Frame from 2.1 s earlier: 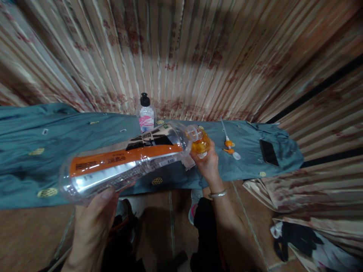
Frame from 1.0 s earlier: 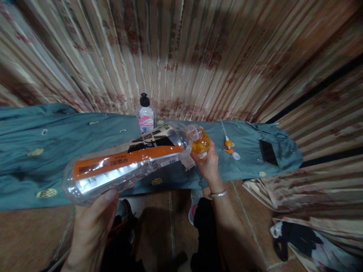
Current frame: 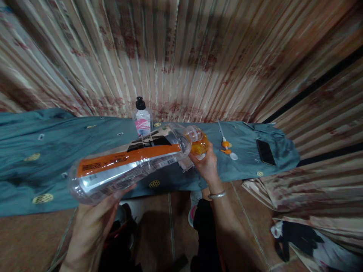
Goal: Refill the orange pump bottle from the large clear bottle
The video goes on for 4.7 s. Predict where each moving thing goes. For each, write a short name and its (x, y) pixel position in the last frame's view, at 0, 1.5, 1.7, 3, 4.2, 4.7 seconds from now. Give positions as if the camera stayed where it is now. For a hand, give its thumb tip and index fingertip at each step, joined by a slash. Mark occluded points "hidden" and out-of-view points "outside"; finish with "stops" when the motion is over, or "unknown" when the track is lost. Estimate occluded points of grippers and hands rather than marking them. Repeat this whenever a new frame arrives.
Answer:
left hand: (125, 184)/(104, 158) (125, 184)/(102, 158) (125, 184)/(107, 160) (124, 185)/(101, 159) (116, 185)/(100, 159) (121, 180)/(105, 160)

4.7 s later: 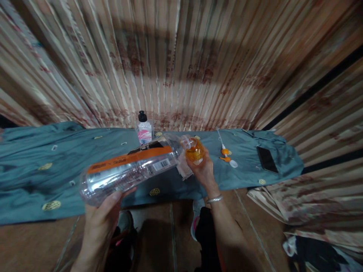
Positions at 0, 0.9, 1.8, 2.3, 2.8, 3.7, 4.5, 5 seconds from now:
large clear bottle with orange label: (132, 170) (140, 163) (142, 153) (137, 161) (133, 165) (133, 168) stops
left hand: (123, 186)/(110, 168) (126, 180)/(112, 162) (125, 166)/(117, 156) (126, 174)/(113, 156) (125, 178)/(109, 157) (126, 182)/(109, 162) (126, 184)/(110, 163) (126, 183)/(111, 164)

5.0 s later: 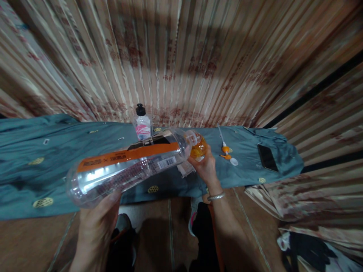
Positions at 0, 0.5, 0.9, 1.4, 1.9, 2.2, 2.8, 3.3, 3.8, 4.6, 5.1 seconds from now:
large clear bottle with orange label: (130, 166) (129, 167) (129, 168) (129, 168) (128, 168) (128, 168) (124, 168) (121, 169) stops
left hand: (121, 183)/(104, 161) (120, 183)/(103, 160) (120, 184)/(102, 160) (120, 185)/(102, 161) (120, 185)/(101, 161) (119, 185)/(99, 160) (116, 185)/(91, 159) (113, 186)/(83, 158) stops

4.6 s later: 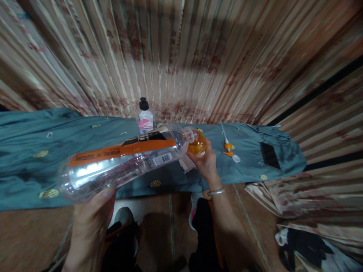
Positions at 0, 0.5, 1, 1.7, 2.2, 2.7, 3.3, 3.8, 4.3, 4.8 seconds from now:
left hand: (117, 178)/(89, 150) (119, 178)/(87, 149) (118, 178)/(84, 148) (118, 179)/(86, 149) (119, 179)/(85, 149) (119, 178)/(82, 149) (119, 178)/(85, 148) (118, 178)/(80, 147) (118, 177)/(97, 154) (118, 177)/(99, 156)

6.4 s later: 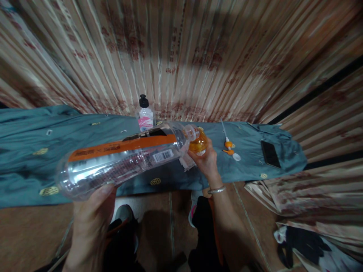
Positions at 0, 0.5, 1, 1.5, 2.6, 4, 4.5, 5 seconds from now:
left hand: (116, 176)/(85, 147) (116, 175)/(90, 147) (117, 174)/(81, 145) (114, 175)/(84, 147) (115, 175)/(93, 148) (113, 175)/(100, 155) (114, 175)/(86, 148) (112, 175)/(84, 149)

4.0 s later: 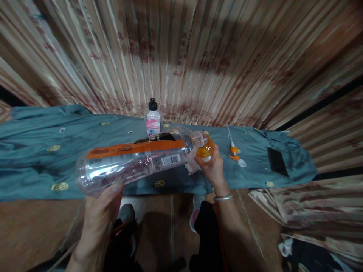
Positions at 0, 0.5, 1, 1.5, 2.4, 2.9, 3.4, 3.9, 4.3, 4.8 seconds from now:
left hand: (124, 175)/(112, 155) (125, 176)/(99, 148) (123, 176)/(97, 148) (124, 176)/(101, 149) (125, 175)/(103, 148) (126, 176)/(104, 149) (129, 182)/(116, 155) (128, 180)/(115, 158) (129, 180)/(118, 161) (129, 180)/(120, 161)

